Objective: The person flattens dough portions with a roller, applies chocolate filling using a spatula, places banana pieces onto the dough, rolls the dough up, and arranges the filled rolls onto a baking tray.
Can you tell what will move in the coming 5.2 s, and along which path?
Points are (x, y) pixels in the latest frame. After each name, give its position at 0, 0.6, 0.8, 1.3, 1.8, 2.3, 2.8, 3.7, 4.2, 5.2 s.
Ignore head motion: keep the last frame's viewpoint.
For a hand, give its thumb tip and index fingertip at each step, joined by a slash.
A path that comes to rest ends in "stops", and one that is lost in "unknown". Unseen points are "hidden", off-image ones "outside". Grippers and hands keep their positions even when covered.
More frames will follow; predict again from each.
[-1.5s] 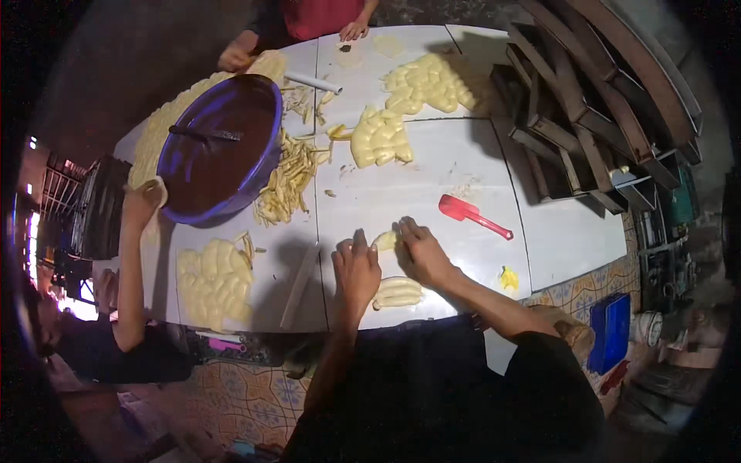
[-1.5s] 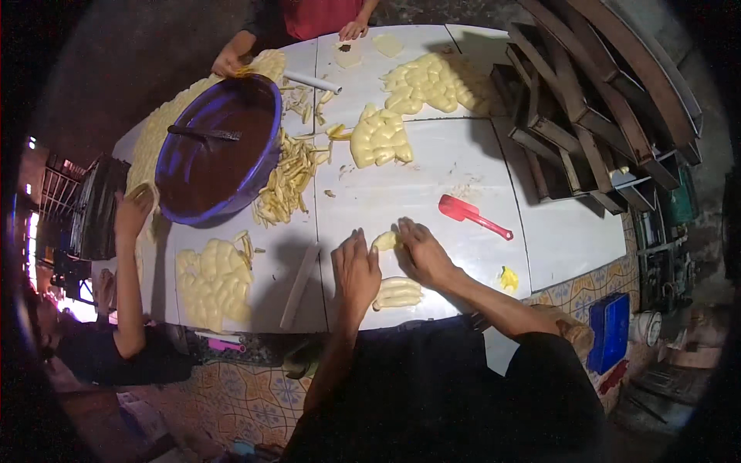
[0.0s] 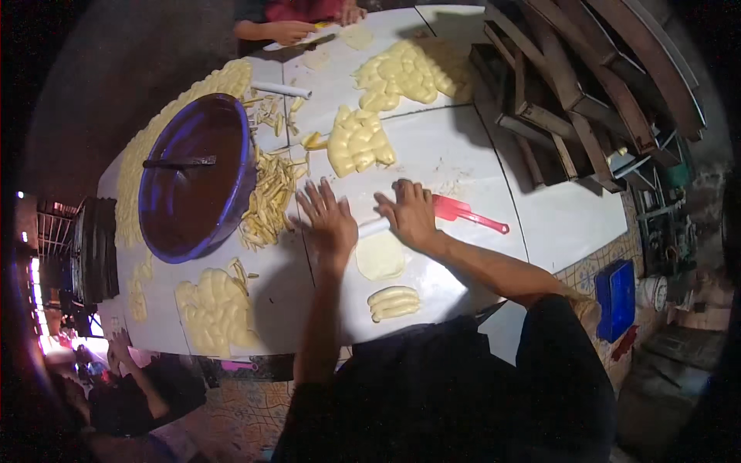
white rolling pin: (370, 228) (299, 271) (289, 316) (282, 315) (294, 302) (291, 316) (279, 327) (285, 316) (308, 316) (308, 316)
red spatula: (468, 214) (436, 212) (274, 191) (231, 187) (401, 241) (446, 265) (478, 199) stops
banana piece: hidden hidden hidden hidden hidden hidden (253, 281) (266, 263) (380, 229) (381, 245)
left hand: (343, 199)/(320, 179) (321, 273)/(312, 248) (321, 312)/(304, 291) (322, 311)/(313, 299) (314, 313)/(303, 295) (311, 316)/(298, 300) (321, 314)/(304, 295) (313, 308)/(298, 288) (347, 262)/(342, 246) (365, 247)/(370, 245)
right hand: (382, 205)/(381, 192) (442, 215)/(437, 202) (307, 189)/(287, 185) (239, 204)/(240, 197) (390, 251)/(387, 239) (442, 269)/(434, 248) (260, 283)/(234, 260) (273, 270)/(258, 263) (387, 232)/(376, 224) (398, 240)/(391, 236)

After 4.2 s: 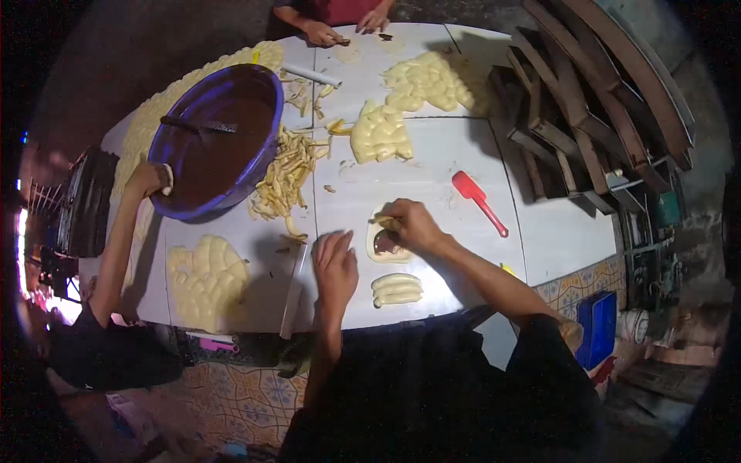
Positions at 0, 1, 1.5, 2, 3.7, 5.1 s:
dough portion for a filled roll: (388, 240) (383, 233) (378, 231) (371, 212) (375, 233) (463, 381)
banana piece: (383, 220) (381, 237) hidden hidden hidden hidden
left hand: (347, 249)/(344, 232) (364, 237)/(370, 235) (370, 244)/(371, 231) (356, 176)/(335, 157) (354, 227)/(357, 211) (337, 242)/(345, 233)
right hand: (389, 223)/(379, 215) (399, 233)/(392, 229) (392, 243)/(388, 228) (376, 174)/(381, 157) (377, 243)/(378, 226) (444, 342)/(451, 325)

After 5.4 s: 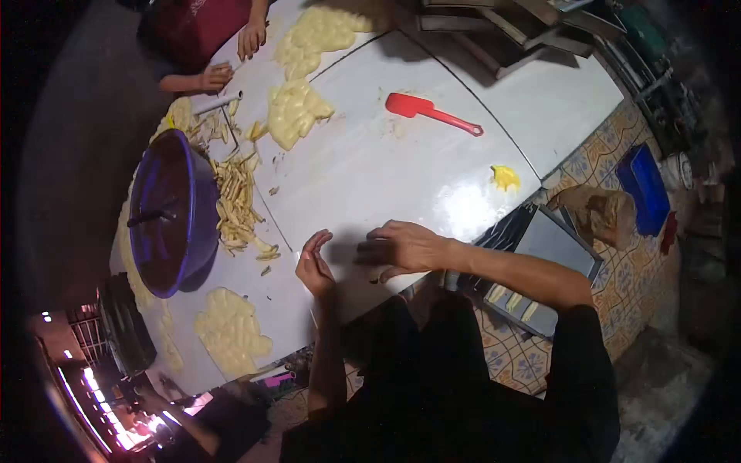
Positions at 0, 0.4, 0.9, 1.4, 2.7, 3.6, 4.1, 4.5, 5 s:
pair of filled dough rolls: (388, 271) (458, 302) (539, 319) (557, 307) hidden hidden hidden hidden hidden
left hand: (307, 245)/(323, 227) (311, 235)/(318, 226) (260, 216)/(249, 208) (262, 221)/(254, 210) (293, 305)/(295, 306) (297, 326)/(284, 326) (304, 335)/(298, 330) (299, 321)/(295, 313) (297, 310)/(293, 308)
right hand: (387, 272)/(367, 255) (465, 297)/(453, 292) (538, 320)/(540, 315) (540, 309)/(546, 299) (239, 175)/(200, 175) (497, 217)/(508, 193) (368, 266)/(345, 242) (369, 271)/(353, 250) (337, 102)/(349, 91)

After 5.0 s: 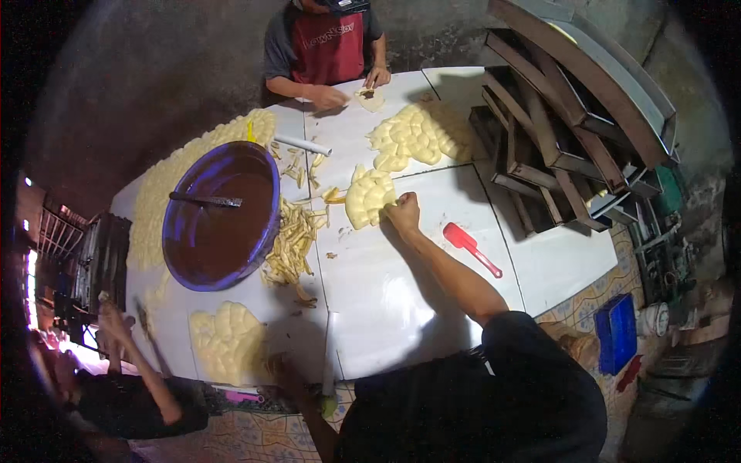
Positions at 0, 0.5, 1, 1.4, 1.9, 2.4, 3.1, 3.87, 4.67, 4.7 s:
clump of dough portions: (369, 197) (369, 197) (369, 197) (369, 197) (369, 197) (369, 197) (369, 197) (369, 197) (374, 211) (376, 209)
small dough piece: (399, 203) (440, 298) stops
small dough piece: hidden hidden (380, 211) (440, 263) (406, 320) stops
small dough piece: hidden hidden hidden hidden (384, 191) (436, 268) stops
small dough piece: hidden hidden hidden hidden hidden hidden hidden (372, 195) (463, 190) (462, 201)
left hand: (285, 357)/(281, 353) (377, 306)/(377, 298) (380, 239)/(372, 224) (371, 236)/(369, 232) (381, 285)/(372, 264) (367, 246)/(365, 232) (357, 244)/(356, 231) (358, 240)/(349, 225) (368, 206)/(368, 197) (369, 206)/(371, 196)
right hand: (388, 203)/(400, 198) (452, 275)/(447, 267) (380, 210)/(381, 202) (448, 255)/(443, 246) (388, 191)/(392, 188) (463, 216)/(462, 209) (469, 200)/(470, 195) (366, 194)/(371, 185) (478, 190)/(477, 176) (467, 202)/(466, 190)

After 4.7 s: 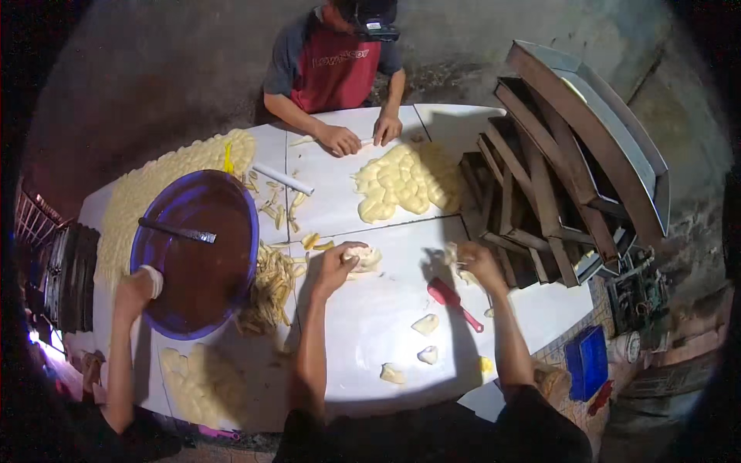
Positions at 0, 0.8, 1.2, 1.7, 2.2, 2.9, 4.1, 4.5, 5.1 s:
clump of dough portions: (364, 259) (365, 281) (371, 288) (406, 311) (395, 310) (387, 324) (345, 323) (426, 354) (432, 355)
small dough piece: hidden hidden (413, 305) (455, 322) (511, 319) stops
small dough piece: hidden hidden hidden hidden hidden (434, 333) (461, 328) stops
small dough piece: hidden hidden hidden hidden hidden hidden (511, 332) (558, 346) (502, 322)
left hand: (356, 257)/(359, 245) (371, 274)/(379, 253) (339, 263)/(335, 240) (416, 331)/(411, 292) (413, 352)/(409, 341) (385, 325)/(385, 314) (368, 317)/(361, 312) (439, 361)/(434, 348) (433, 358)/(444, 340)
right hand: (460, 259)/(459, 245) (471, 293)/(482, 280) (394, 306)/(391, 294) (441, 323)/(437, 315) (498, 317)/(516, 300) (434, 332)/(432, 323) (514, 328)/(495, 317) (540, 332)/(555, 314) (469, 343)/(478, 326)

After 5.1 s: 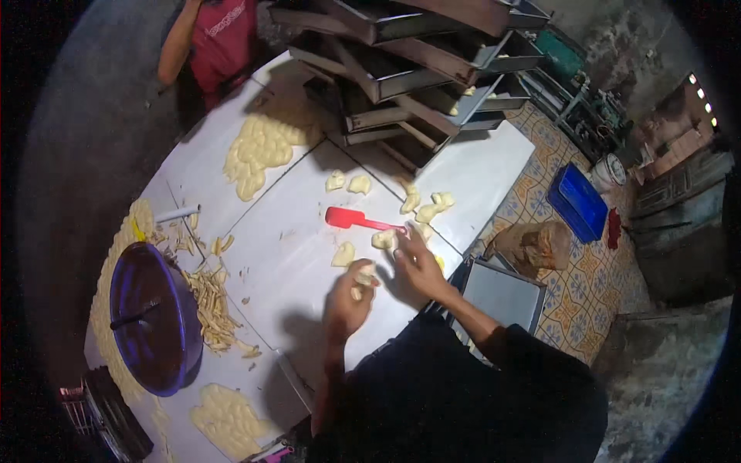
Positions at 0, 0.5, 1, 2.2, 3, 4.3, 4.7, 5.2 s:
clump of dough portions: (362, 281) (380, 272) hidden hidden hidden hidden hidden hidden
soft dough lump: hidden (251, 186) (249, 184) (293, 288) (279, 354) (307, 351) (327, 339) (328, 340)
left hand: (367, 283)/(366, 260) (419, 281)/(408, 254) (263, 217)/(249, 200) (300, 294)/(301, 286) (264, 349)/(266, 333) (295, 348)/(298, 331) (322, 331)/(321, 319) (332, 333)/(329, 323)
right hand: (395, 250)/(399, 228) (404, 223)/(409, 205) (269, 192)/(267, 172) (312, 289)/(302, 255) (378, 243)/(372, 228) (373, 250)/(366, 233) (335, 321)/(325, 315) (338, 328)/(325, 312)

